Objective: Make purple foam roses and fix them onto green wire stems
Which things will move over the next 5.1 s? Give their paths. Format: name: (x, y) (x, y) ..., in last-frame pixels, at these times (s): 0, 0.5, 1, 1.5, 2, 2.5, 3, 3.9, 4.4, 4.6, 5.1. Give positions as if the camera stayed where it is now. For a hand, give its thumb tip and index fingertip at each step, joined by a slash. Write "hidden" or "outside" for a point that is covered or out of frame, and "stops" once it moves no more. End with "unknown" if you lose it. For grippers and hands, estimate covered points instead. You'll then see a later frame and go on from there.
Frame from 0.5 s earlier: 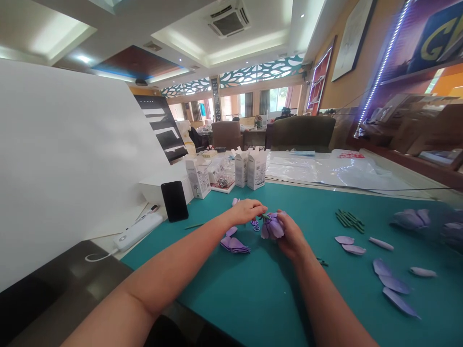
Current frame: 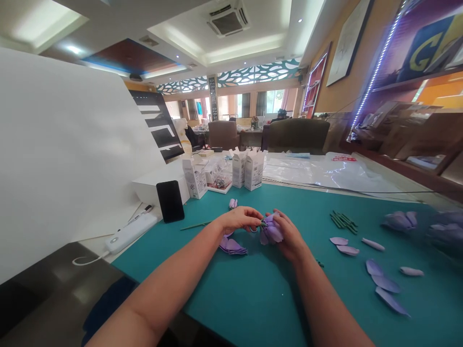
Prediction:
purple foam rose head: (271, 229) (265, 208) (264, 207) (263, 207) (261, 202) (262, 203) (264, 204) (264, 204) (268, 204) (271, 205) (274, 206)
left hand: (262, 223)/(264, 220) (262, 218)/(259, 212) (260, 222)/(261, 215) (261, 223)/(261, 217) (258, 220)/(261, 214) (258, 220)/(261, 216) (258, 221)/(265, 216) (257, 222)/(263, 219) (242, 202)/(244, 200) (240, 206)/(244, 206) (241, 212)/(244, 212)
right hand: (273, 214)/(273, 210) (265, 218)/(265, 212) (260, 221)/(260, 217) (263, 222)/(261, 219) (262, 220)/(261, 215) (262, 219)/(261, 218) (264, 220)/(262, 218) (263, 220)/(263, 220) (265, 217)/(266, 219) (266, 216)/(268, 215) (268, 216)/(269, 216)

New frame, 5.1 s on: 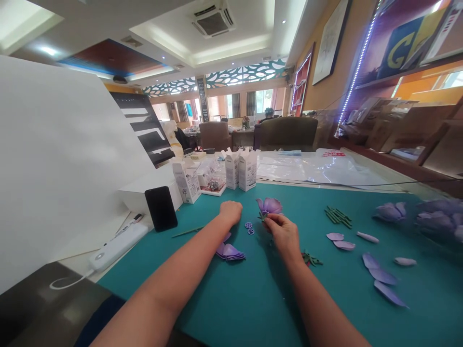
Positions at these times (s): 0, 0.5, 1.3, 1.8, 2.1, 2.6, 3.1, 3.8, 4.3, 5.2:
purple foam rose head: (270, 206) (274, 204) (276, 204) (275, 204) (276, 204) (277, 204) (277, 204) (275, 192) (245, 145) (250, 136)
long green stem with bud: (200, 229) (236, 226) (237, 270) (236, 267) (237, 267) (237, 265) (238, 269) (246, 271) (238, 240) (265, 226)
left hand: (237, 214)/(239, 215) (249, 216)/(253, 216) (265, 223)/(265, 226) (265, 223)/(263, 223) (266, 223)/(263, 223) (264, 222)/(264, 224) (264, 221)/(262, 224) (264, 212)/(261, 213) (247, 175)/(246, 174) (247, 187)/(247, 174)
right hand: (264, 217)/(266, 217) (268, 215)/(269, 213) (269, 215)/(267, 212) (269, 215)/(266, 213) (269, 216)/(265, 214) (268, 217)/(264, 215) (268, 217)/(262, 216) (278, 211)/(270, 207) (238, 237)/(235, 243) (252, 225)/(251, 234)

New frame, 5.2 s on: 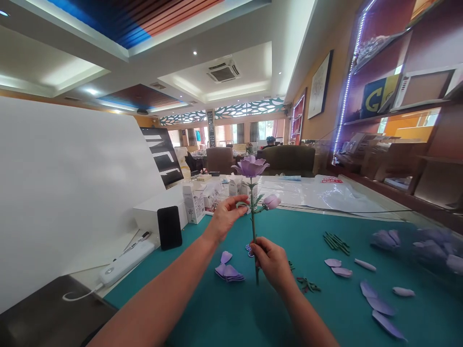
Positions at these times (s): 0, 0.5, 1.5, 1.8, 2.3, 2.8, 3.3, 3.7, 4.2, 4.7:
purple foam rose head: (250, 168) (249, 170) (246, 171) (248, 171) (245, 171) (245, 171) (246, 170) (244, 171) stops
left hand: (247, 209)/(247, 198) (249, 206)/(252, 205) (254, 207)/(257, 198) (256, 207)/(257, 197) (254, 207)/(256, 198) (254, 212)/(250, 196) (248, 214)/(246, 202) (249, 212)/(244, 204) (249, 211)/(245, 209) (222, 201)/(224, 193)

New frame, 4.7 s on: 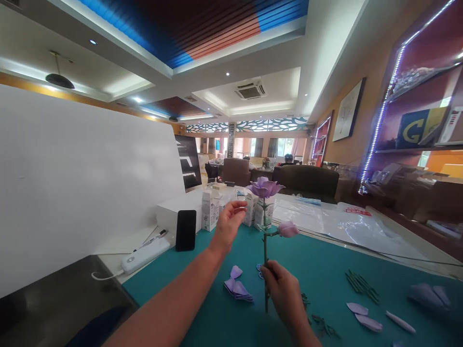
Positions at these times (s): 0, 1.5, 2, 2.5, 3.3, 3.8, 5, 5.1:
purple foam rose head: (264, 188) (375, 251) (427, 227) outside (456, 309) (446, 314) (440, 319) (440, 319)
long green stem with bud: (265, 251) (363, 301) outside outside outside outside hidden hidden
left hand: (244, 213)/(246, 206) (301, 243)/(312, 266) (263, 243)/(268, 263) (264, 251)/(267, 267) (253, 244)/(252, 254) (252, 244)/(251, 253) (256, 247)/(256, 258) (256, 248)/(256, 259)
right hand: (262, 266)/(265, 278) (352, 307)/(342, 303) outside outside outside outside outside outside

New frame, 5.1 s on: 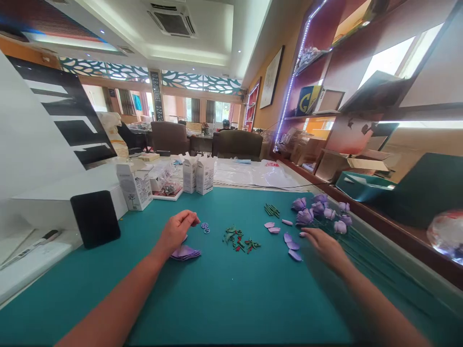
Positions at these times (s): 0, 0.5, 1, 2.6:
left hand: (197, 214)/(198, 224) (188, 220)/(188, 231) (188, 223)/(188, 235) (189, 225)/(188, 236)
right hand: (309, 235)/(303, 233) (291, 225)/(290, 223) unknown

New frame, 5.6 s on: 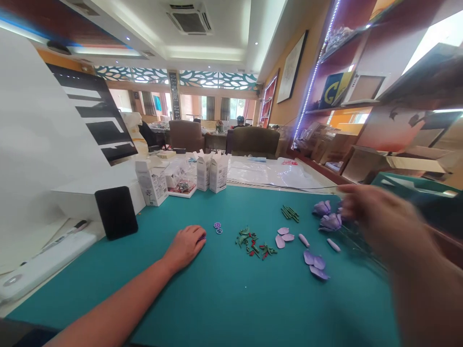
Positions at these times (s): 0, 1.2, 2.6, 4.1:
short green stem piece: hidden (257, 211) (237, 225) (244, 228)
left hand: (205, 239)/(205, 240) (243, 217)/(247, 219) (239, 219)/(241, 224) (244, 231)/(248, 232)

